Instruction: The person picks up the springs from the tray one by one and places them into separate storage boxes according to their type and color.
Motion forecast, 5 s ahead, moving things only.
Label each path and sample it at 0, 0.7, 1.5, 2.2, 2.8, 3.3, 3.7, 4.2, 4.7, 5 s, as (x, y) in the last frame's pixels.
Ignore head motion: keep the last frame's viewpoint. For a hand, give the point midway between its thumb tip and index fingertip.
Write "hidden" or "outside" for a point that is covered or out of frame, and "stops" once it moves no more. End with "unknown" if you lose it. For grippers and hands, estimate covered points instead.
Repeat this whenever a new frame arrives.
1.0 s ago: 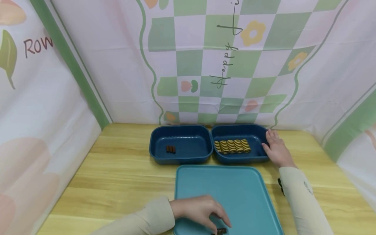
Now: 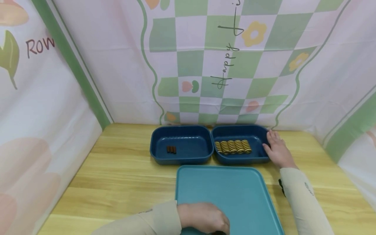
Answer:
small brown spring: (219, 233) (220, 231) (218, 227) (218, 209) (215, 200) (203, 168) (195, 155) (184, 142) stops
left hand: outside outside (228, 233) (228, 213) (225, 202) (212, 167) (203, 153) (191, 141) (194, 141) (194, 144)

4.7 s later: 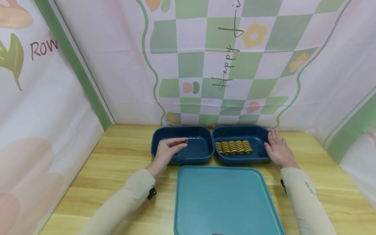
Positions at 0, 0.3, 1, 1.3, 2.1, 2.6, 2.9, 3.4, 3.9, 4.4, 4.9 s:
small brown spring: (185, 142) (183, 143) hidden hidden (180, 152) stops
left hand: (194, 141) (195, 144) (191, 150) (191, 153) (190, 145) (201, 141) (215, 158) (223, 194) (224, 222) (225, 233) outside

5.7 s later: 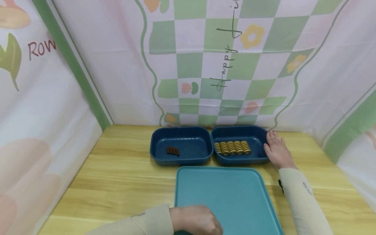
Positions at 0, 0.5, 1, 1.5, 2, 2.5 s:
small brown spring: hidden (215, 230) (217, 202) (211, 181) (206, 167) (197, 153)
left hand: outside (227, 232) (226, 203) (219, 178) (214, 166) (207, 152)

